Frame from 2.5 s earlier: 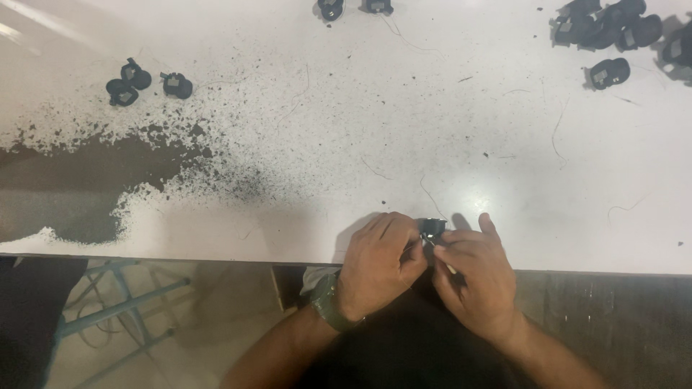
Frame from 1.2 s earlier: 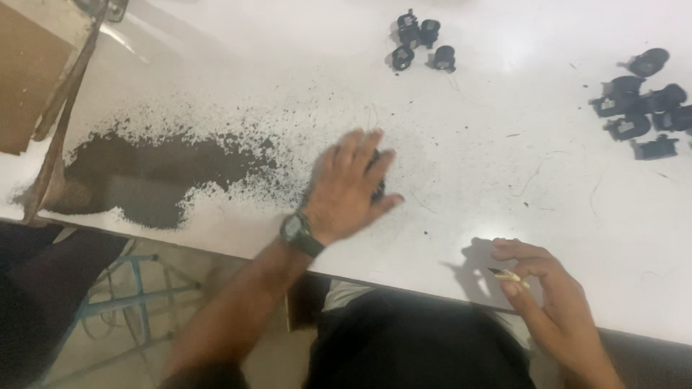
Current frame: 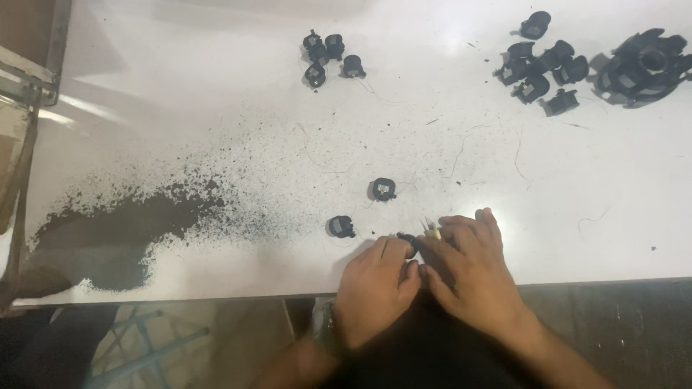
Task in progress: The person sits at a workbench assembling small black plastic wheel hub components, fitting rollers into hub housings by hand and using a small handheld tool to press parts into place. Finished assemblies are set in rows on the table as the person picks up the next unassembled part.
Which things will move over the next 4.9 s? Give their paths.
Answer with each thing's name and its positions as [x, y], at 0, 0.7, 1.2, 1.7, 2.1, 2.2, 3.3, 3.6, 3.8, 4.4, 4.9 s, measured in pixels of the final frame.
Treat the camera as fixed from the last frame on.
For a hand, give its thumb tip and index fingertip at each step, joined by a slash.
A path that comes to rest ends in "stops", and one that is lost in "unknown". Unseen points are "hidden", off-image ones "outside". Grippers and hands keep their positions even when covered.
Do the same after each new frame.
small blade tool with cream handle: [431, 229] [427, 222] [433, 235] [441, 241] [438, 269] [440, 287] [440, 290] [441, 288] [440, 289] [427, 286] [437, 294]
small black plastic roller part: [408, 244] [405, 247] [405, 260] stops
left hand: [414, 267]/[405, 255] [398, 267]/[392, 251] [401, 271]/[398, 247] [404, 276]/[407, 258] [405, 274]/[400, 263] [406, 273]/[401, 264] [405, 275]/[399, 269] [407, 279]/[407, 267] [409, 278]/[409, 266] [402, 271]/[401, 262] [399, 274]/[397, 265]
right hand: [427, 272]/[422, 236] [415, 271]/[418, 236] [421, 281]/[425, 248] [424, 275]/[432, 249] [434, 280]/[432, 267] [430, 283]/[432, 273] [429, 283]/[430, 275] [431, 283]/[430, 273] [430, 284]/[430, 274] [428, 291]/[426, 286] [428, 285]/[427, 277]

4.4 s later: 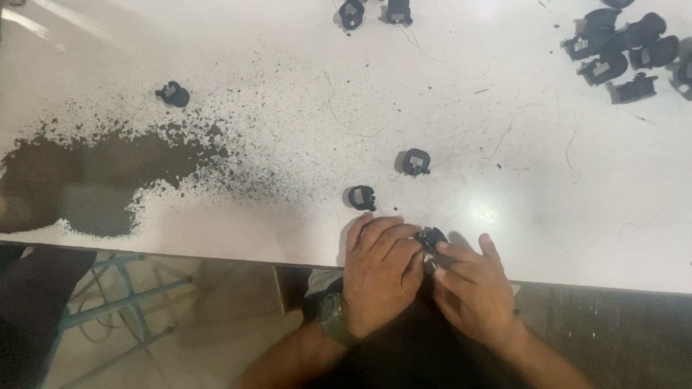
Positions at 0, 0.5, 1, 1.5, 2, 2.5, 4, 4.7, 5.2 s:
small blade tool with cream handle: [439, 270] [450, 280] [446, 222] [448, 229] [451, 229] [456, 284] [442, 219] [466, 229] [466, 224]
small black plastic roller part: [431, 239] [431, 239] [435, 239] [433, 245] [433, 248] [441, 247] [612, 86] stops
small black plastic roller part: [362, 198] [362, 198] [362, 198] [362, 198] [362, 198] [362, 198] [424, 240] [441, 242] [440, 241]
left hand: [418, 253]/[418, 243] [413, 255]/[413, 245] [432, 242]/[430, 231] [421, 260]/[422, 248] [416, 254]/[412, 244] [429, 265]/[421, 256] [421, 231]/[420, 204] [425, 262]/[425, 248] [429, 264]/[428, 245]
right hand: [438, 274]/[440, 270] [439, 269]/[442, 262] [434, 259]/[443, 227] [434, 264]/[444, 236] [439, 266]/[445, 236] [446, 273]/[454, 266] [426, 261]/[432, 231] [439, 259]/[459, 242] [439, 262]/[460, 237]

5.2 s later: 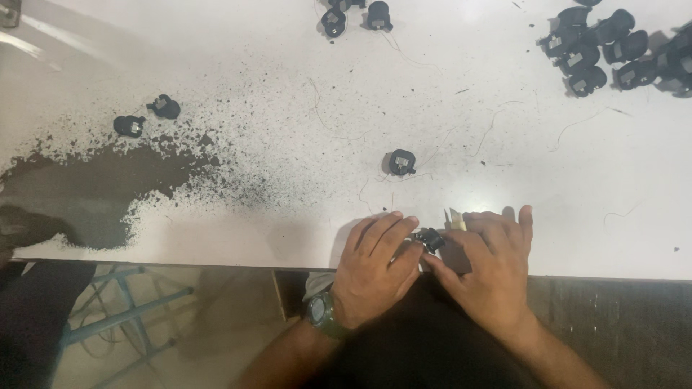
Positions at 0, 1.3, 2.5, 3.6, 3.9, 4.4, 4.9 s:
small blade tool with cream handle: [456, 221] [448, 274] [458, 210] [445, 226] [452, 224] [454, 280] [559, 207]
small black plastic roller part: [429, 239] [428, 237] [431, 232] [429, 246] [430, 246] [437, 245] [554, 115]
left hand: [421, 262]/[419, 243] [414, 253]/[414, 244] [415, 240]/[418, 218] [416, 245]/[413, 241] [413, 251]/[406, 247] [426, 259]/[417, 257] [390, 166]/[366, 162]
right hand: [432, 260]/[450, 234] [438, 267]/[442, 257] [440, 254]/[449, 221] [436, 263]/[440, 236] [442, 261]/[446, 240] [443, 271]/[449, 261] [557, 216]/[571, 206]

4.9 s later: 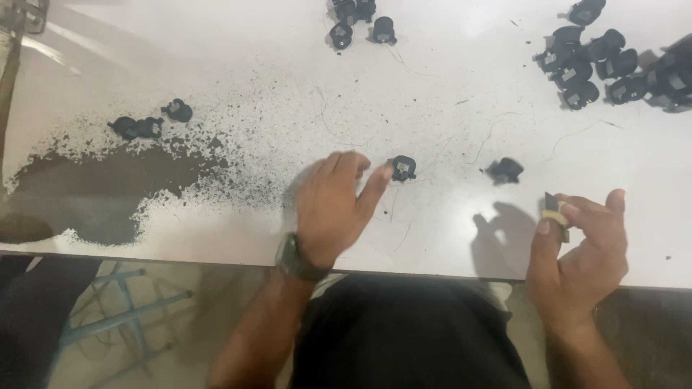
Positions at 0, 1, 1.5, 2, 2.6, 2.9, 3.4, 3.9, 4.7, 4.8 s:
small blade tool with cream handle: [555, 215] [448, 224] [446, 268] [446, 274] [446, 282] [443, 280] [450, 226] [446, 233] stops
small black plastic roller part: [402, 168] [433, 242] [430, 240] [428, 242] [426, 240] [428, 242] [430, 241] [427, 245] stops
left hand: [392, 172]/[369, 168] [416, 254]/[426, 236] [417, 256]/[414, 248] [420, 261]/[419, 256] [416, 254]/[415, 248] [416, 255]/[417, 245] [419, 234]/[411, 234] [411, 243]/[407, 237] [419, 256]/[419, 246] [415, 247]/[413, 241]
right hand: [553, 224]/[566, 214] [434, 258]/[443, 233] [438, 270]/[448, 252] [436, 267]/[441, 256] [439, 272]/[441, 267] [437, 269]/[433, 263] [433, 260]/[442, 234] [426, 265]/[436, 239] stops

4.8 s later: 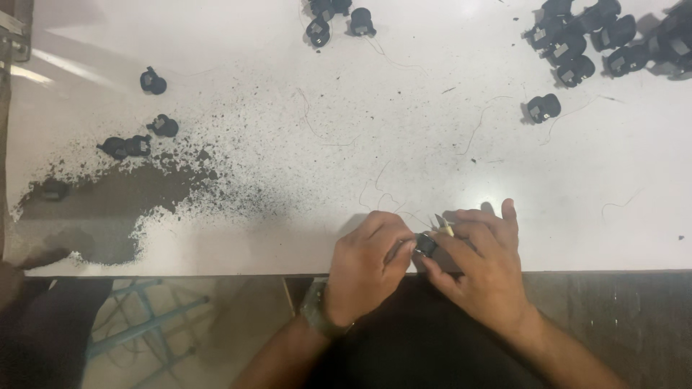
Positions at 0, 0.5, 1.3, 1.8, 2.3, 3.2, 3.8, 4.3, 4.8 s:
small blade tool with cream handle: [447, 227] [448, 255] [499, 205] [427, 131] [368, 294] [476, 225] [441, 215] [449, 221] [454, 268]
small black plastic roller part: [425, 245] [427, 241] [477, 177] [579, 87] stops
small black plastic roller part: [163, 126] [163, 126] [163, 126] [163, 126] [174, 104] [394, 182] stops
small black plastic roller part: [114, 147] [114, 147] [114, 147] [114, 147] [219, 170] [381, 206] [413, 240] [424, 244] [421, 244]
small black plastic roller part: [152, 81] [152, 81] [152, 81] [152, 81] [151, 72] [398, 153] stops
small black plastic roller part: [52, 190] [52, 190] [52, 190] [52, 190] [175, 196] [353, 204] [348, 176] stops
left hand: [411, 245]/[409, 238] [411, 253]/[405, 246] [398, 252]/[395, 249] [194, 225]/[180, 216] [207, 93]/[163, 51] [399, 248]/[371, 219] [432, 249]/[406, 227] [413, 258]/[413, 246] [419, 258]/[411, 243]
right hand: [428, 260]/[435, 236] [439, 266]/[444, 253] [489, 202]/[489, 188] [426, 137]/[430, 114] [361, 298]/[370, 294] [474, 234]/[484, 228] [424, 261]/[432, 225] [429, 257]/[441, 231] [450, 272]/[457, 259]

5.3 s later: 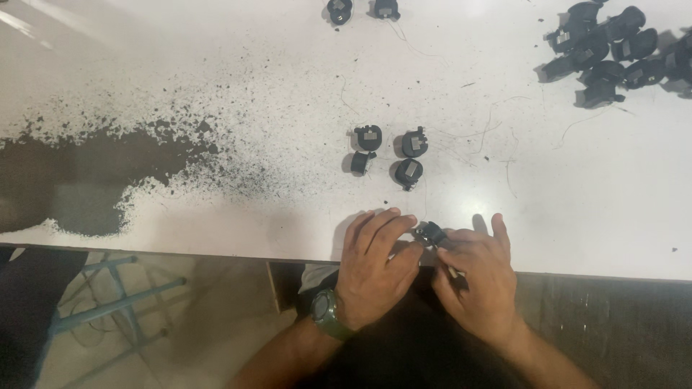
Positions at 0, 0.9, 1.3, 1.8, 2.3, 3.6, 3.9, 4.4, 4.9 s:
small blade tool with cream handle: [451, 270] [448, 282] [449, 252] [451, 215] [449, 218] [453, 279] [544, 200] [443, 208] [459, 225]
small black plastic roller part: [408, 172] [408, 172] [408, 172] [408, 172] [408, 172] [408, 172] [408, 172] [432, 226] [441, 236]
small black plastic roller part: [429, 233] [430, 235] [430, 235] [434, 234] [430, 238] [439, 244] [575, 95] stops
left hand: [416, 255]/[418, 246] [416, 250]/[414, 246] [412, 250]/[416, 242] [423, 237]/[420, 228] [417, 255]/[418, 244] [426, 254]/[418, 249] [418, 202]/[384, 171] [417, 223]/[416, 196] [422, 249]/[429, 234]
right hand: [440, 263]/[445, 254] [438, 268]/[443, 266] [440, 260]/[434, 254] [433, 250]/[441, 223] [432, 256]/[440, 227] [442, 271]/[447, 261] [533, 202]/[545, 197] [428, 244]/[436, 216] [440, 253]/[455, 237]

